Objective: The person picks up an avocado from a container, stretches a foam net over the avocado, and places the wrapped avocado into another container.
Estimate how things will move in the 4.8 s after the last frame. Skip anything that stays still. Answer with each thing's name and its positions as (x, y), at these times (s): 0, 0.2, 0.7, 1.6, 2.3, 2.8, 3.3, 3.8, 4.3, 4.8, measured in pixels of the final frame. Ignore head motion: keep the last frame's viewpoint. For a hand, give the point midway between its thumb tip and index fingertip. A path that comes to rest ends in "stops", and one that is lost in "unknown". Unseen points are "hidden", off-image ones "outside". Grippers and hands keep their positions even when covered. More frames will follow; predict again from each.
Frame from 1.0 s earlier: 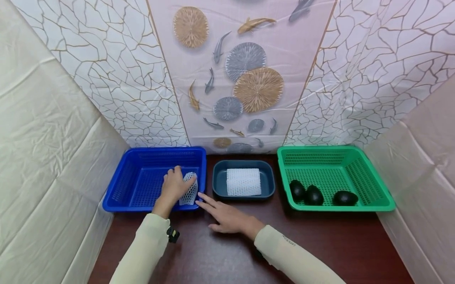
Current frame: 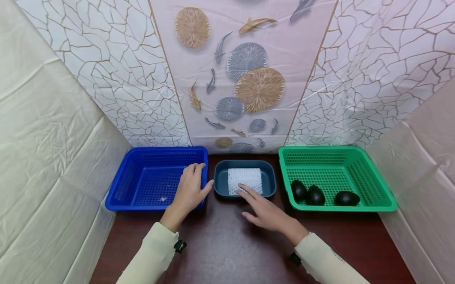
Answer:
dark green avocado: (347, 199) (347, 199) (347, 199) (347, 199) (347, 199) (343, 196) (342, 191) (341, 185) (332, 180) (315, 179)
left hand: (214, 172) (219, 176) (234, 188) (241, 198) (240, 198) (238, 196) stops
right hand: (243, 201) (252, 198) (273, 189) (324, 176) (337, 191) (340, 196) unknown

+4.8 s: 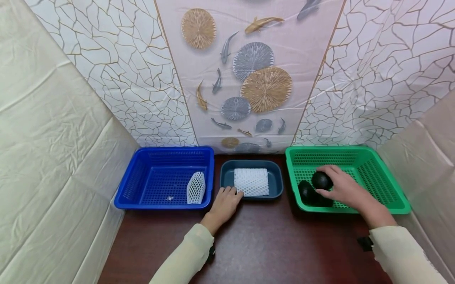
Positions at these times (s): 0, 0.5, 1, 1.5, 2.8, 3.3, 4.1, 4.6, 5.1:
dark green avocado: (323, 181) (296, 193) (277, 211) (273, 223) stops
left hand: (244, 195) (244, 195) (244, 195) (244, 195) (244, 194) (243, 195) (246, 192) (252, 182) (253, 180)
right hand: (319, 180) (293, 192) (274, 210) (272, 219) (270, 217) (270, 217) (270, 216) (271, 210) (269, 190)

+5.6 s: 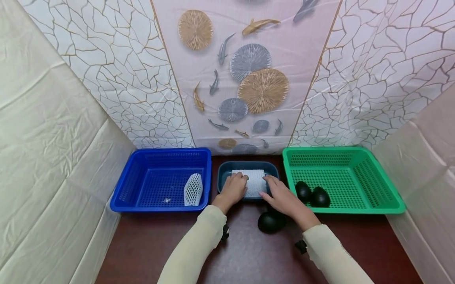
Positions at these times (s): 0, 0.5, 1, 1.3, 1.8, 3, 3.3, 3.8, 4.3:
white foam net sleeve: (251, 185) (251, 183) (252, 182) (253, 182) (254, 182) (255, 188) (259, 187) stops
left hand: (251, 183) (249, 183) (248, 177) (249, 175) (251, 174) (252, 177) (256, 177) (266, 182) (263, 181)
right hand: (265, 183) (268, 181) (274, 180) (273, 181) (270, 183) (274, 191) (279, 187) (279, 189) (269, 188)

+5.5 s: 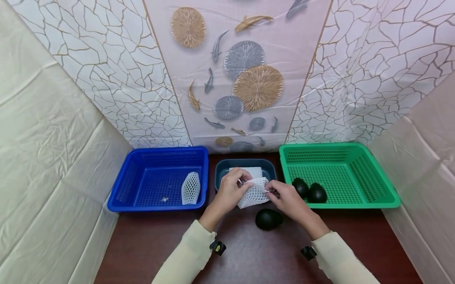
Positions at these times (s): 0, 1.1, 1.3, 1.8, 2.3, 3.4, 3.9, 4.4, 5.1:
white foam net sleeve: (254, 192) (257, 199) (256, 199) (255, 195) (253, 197) (254, 194) (248, 186) (243, 189) (239, 194)
left hand: (256, 181) (265, 187) (264, 186) (261, 181) (256, 181) (264, 196) (252, 187) (244, 187) (237, 189)
right hand: (269, 192) (272, 191) (272, 191) (268, 187) (269, 194) (271, 193) (275, 193) (269, 213) (273, 216)

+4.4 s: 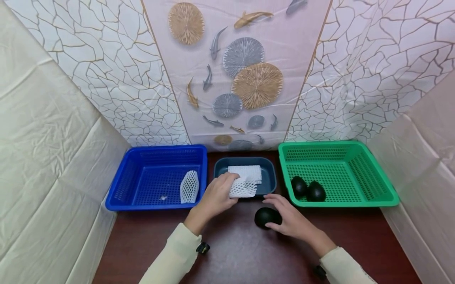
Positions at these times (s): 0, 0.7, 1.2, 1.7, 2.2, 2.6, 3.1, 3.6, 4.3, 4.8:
dark green avocado: (268, 218) (269, 218) (270, 214) (270, 200) (266, 190) (265, 191) (261, 192) (258, 194) stops
white foam net sleeve: (242, 188) (238, 193) (236, 192) (237, 190) (241, 189) (244, 191) (245, 193) (249, 195) (253, 197) (253, 194)
left hand: (243, 186) (236, 188) (235, 189) (236, 187) (239, 186) (244, 188) (247, 189) (251, 192) (257, 194) (255, 193)
right hand: (268, 212) (272, 214) (273, 211) (275, 200) (272, 190) (268, 191) (264, 192) (263, 194) (263, 194) (266, 191)

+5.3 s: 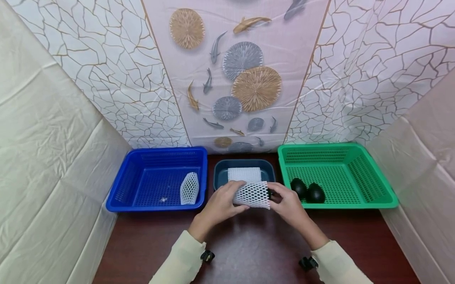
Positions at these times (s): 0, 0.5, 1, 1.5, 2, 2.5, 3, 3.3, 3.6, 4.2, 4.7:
dark green avocado: (254, 195) (253, 195) (250, 197) (218, 181) (185, 169) (171, 173) (169, 184) (171, 189) stops
white foam net sleeve: (252, 195) (253, 195) (251, 197) (223, 179) (187, 166) (171, 172) (170, 183) (171, 188) stops
left hand: (252, 194) (255, 195) (252, 197) (226, 180) (191, 167) (176, 173) (172, 180) (175, 185) (177, 188) (174, 182) (177, 174)
right hand: (268, 192) (264, 194) (260, 194) (257, 185) (231, 194) (209, 203) (207, 209) (207, 210) (207, 211) (207, 211) (210, 208)

